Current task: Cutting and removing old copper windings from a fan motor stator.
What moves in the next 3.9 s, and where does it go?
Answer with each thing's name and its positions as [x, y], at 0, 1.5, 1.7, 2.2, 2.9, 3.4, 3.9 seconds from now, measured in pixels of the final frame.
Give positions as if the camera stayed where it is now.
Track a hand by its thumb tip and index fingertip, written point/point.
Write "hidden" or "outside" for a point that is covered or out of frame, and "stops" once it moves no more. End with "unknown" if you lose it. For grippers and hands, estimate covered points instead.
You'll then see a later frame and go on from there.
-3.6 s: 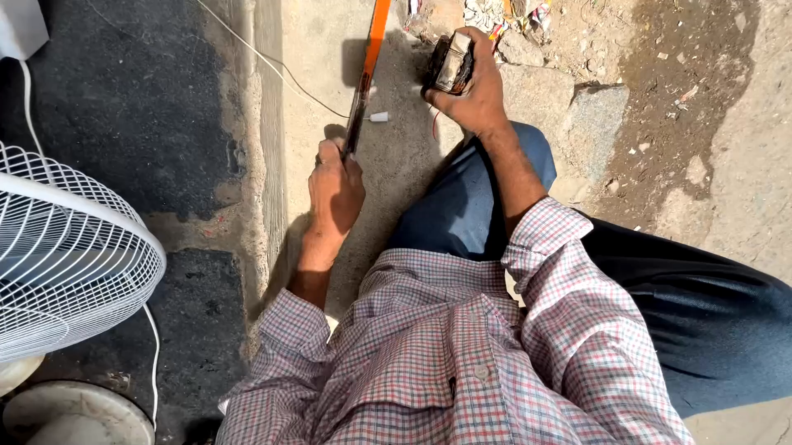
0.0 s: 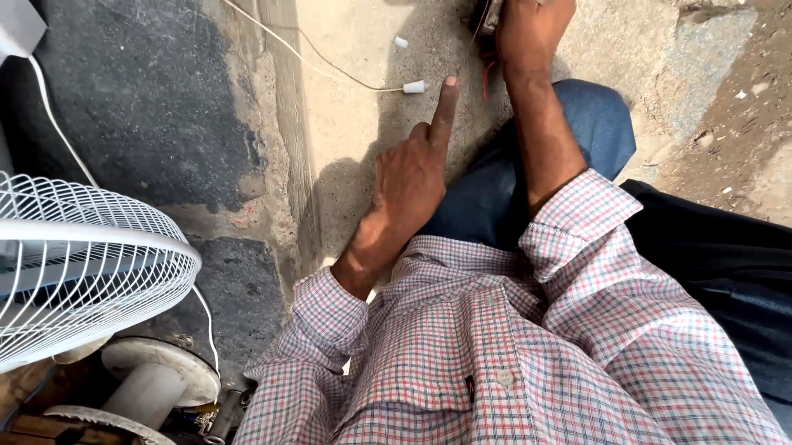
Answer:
orange hacksaw blade: [474, 37] [477, 9] [475, 10] [471, 12] [488, 0] [483, 8] hidden
left hand: [441, 140]/[446, 78] [457, 92]/[455, 14] [473, 59]/outside [453, 112]/[447, 43] [455, 97]/[463, 28] [454, 83]/[464, 13] [467, 54]/outside

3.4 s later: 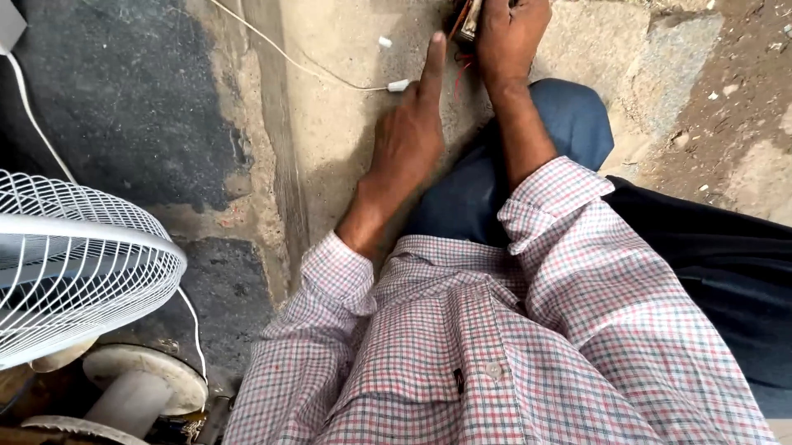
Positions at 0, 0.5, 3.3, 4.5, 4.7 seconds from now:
orange hacksaw blade: [455, 27] hidden [365, 94] [357, 134] [357, 125]
fan motor stator with burnt windings: [468, 17] hidden outside [556, 43] [592, 64]
left hand: [432, 98]/[436, 31] [443, 70]/outside [381, 137]/[341, 73] [371, 165]/[350, 134] [372, 159]/[352, 124]
right hand: outside outside outside [522, 127]/outside [644, 121]/outside

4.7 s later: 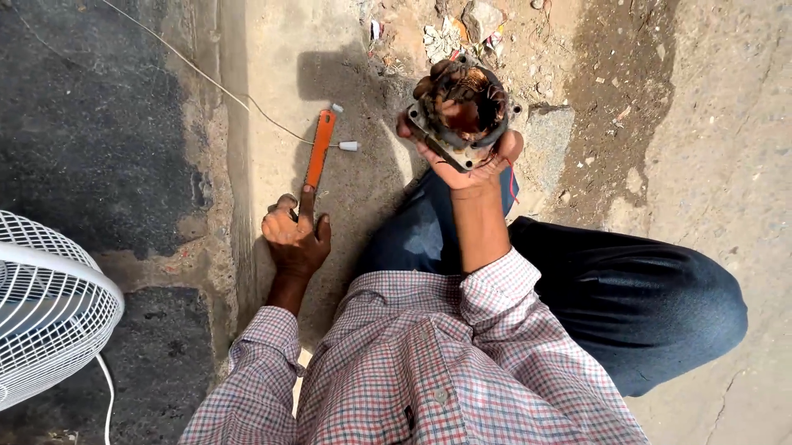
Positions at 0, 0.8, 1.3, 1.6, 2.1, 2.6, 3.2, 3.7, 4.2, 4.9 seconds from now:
orange hacksaw blade: [309, 188] [300, 203] [292, 197] [295, 198] [267, 186] [394, 109] [396, 100] [389, 97] [393, 84] [389, 112]
fan motor stator with burnt windings: [460, 111] [459, 24] [407, 97] [398, 96] [395, 99] [398, 98] [404, 97] [402, 95] [400, 84] [400, 101]
left hand: [324, 217]/[305, 186] [317, 232]/[297, 205] [310, 223]/[282, 198] [319, 245]/[277, 234] [258, 234]/[255, 226] [386, 185]/[363, 145] [416, 163]/[388, 121] [406, 155]/[385, 112] [399, 143]/[386, 105] [404, 171]/[386, 122]
right hand: [495, 138]/[445, 63] [474, 25]/[482, 5] [406, 143]/[396, 81] [388, 126]/[397, 68] [398, 97]/[396, 64] [406, 83]/[398, 74] [412, 81]/[404, 73] [407, 81]/[406, 73] [408, 70]/[406, 64] [405, 72]/[403, 67]

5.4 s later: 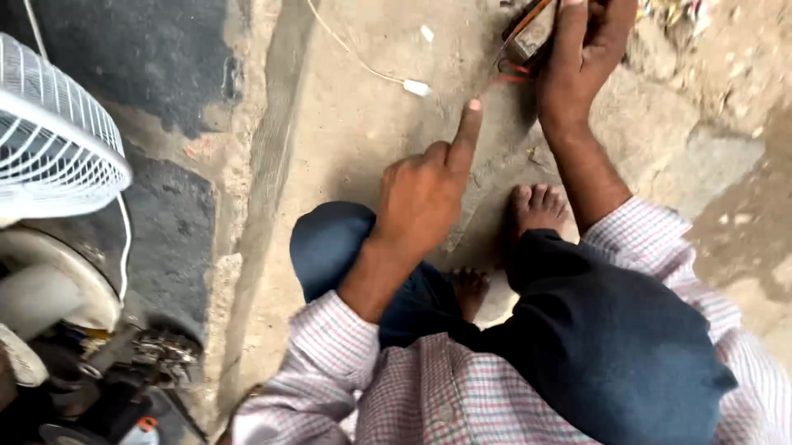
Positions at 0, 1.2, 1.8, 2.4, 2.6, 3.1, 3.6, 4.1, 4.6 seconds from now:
orange hacksaw blade: [497, 59] [471, 101] [473, 109] [482, 88] [481, 91] [485, 91] [480, 87] [474, 83] [473, 77]
fan motor stator with burnt windings: [532, 30] [505, 53] [503, 60] [509, 45] [503, 59] [513, 48] [503, 48] [494, 49] [493, 44]
left hand: [446, 151]/[458, 85] [445, 198]/[438, 131] [458, 196]/[451, 137] [451, 184]/[451, 118] [456, 176]/[455, 108] [459, 164]/[457, 92] [469, 132]/[472, 58] [474, 158]/[463, 84] [481, 143]/[463, 73]
right hand: [582, 3]/outside [519, 58]/[545, 8] [515, 65]/[534, 14] [525, 42]/outside [530, 45]/[545, 10] [530, 43]/[532, 19] [530, 34]/[534, 29] [524, 41]/[534, 11] [518, 39]/[523, 34]

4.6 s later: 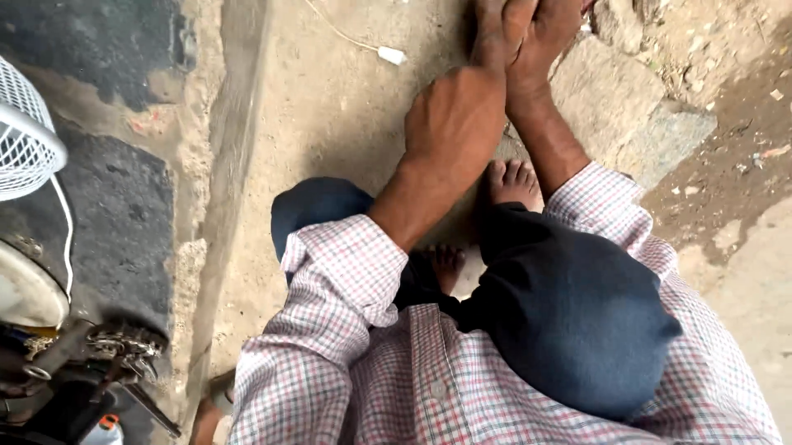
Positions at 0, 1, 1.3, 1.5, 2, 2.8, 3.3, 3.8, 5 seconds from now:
orange hacksaw blade: [470, 35] [468, 26] [471, 36] [466, 40] outside [455, 49] [381, 103] [408, 108] [399, 80]
fan motor stator with burnt windings: [490, 5] outside outside [488, 4] outside [479, 5] [494, 28] [485, 35] [492, 35]
left hand: [477, 106]/[461, 31] [438, 123]/[438, 42] [456, 143]/[442, 65] [453, 138]/[432, 56] [471, 98]/[452, 20] [444, 152]/[426, 73] [396, 121]/[345, 46] [414, 157]/[402, 81] [393, 107]/[409, 68]
right hand: outside outside outside [503, 4]/outside outside outside [525, 23]/outside [497, 41]/outside [479, 80]/outside

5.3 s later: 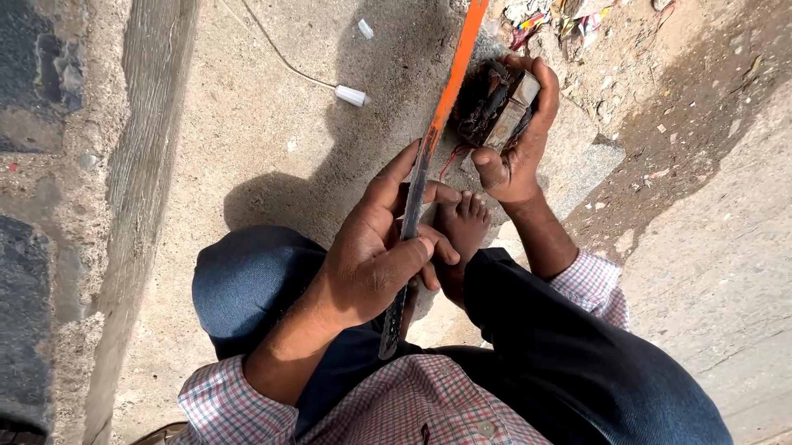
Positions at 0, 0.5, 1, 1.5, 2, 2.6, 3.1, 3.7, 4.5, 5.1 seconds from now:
orange hacksaw blade: [421, 171] [460, 144] [462, 147] [464, 135] [439, 166] [472, 167] [470, 170] [468, 147] [489, 117] [468, 123]
fan motor stator with burnt windings: [495, 103] [492, 108] [484, 106] [485, 107] [479, 103] [494, 109] [494, 112] [493, 107] [499, 100] [482, 107]
left hand: [421, 241]/[413, 141] [424, 222]/[430, 159] [438, 225]/[435, 162] [443, 206]/[430, 138] [415, 263]/[415, 196] [444, 238]/[451, 181] [440, 238]/[455, 183] [445, 231]/[451, 168] [481, 197]/[471, 125] [441, 207]/[457, 128]
right hand: [476, 163]/[541, 68] [454, 164]/[533, 67] [449, 165]/[521, 69] [499, 109]/[531, 37] [488, 46]/[491, 40] [506, 117]/[533, 67] [521, 117]/[523, 70] [512, 108]/[520, 62] [513, 95]/[527, 55] [514, 92]/[525, 51]

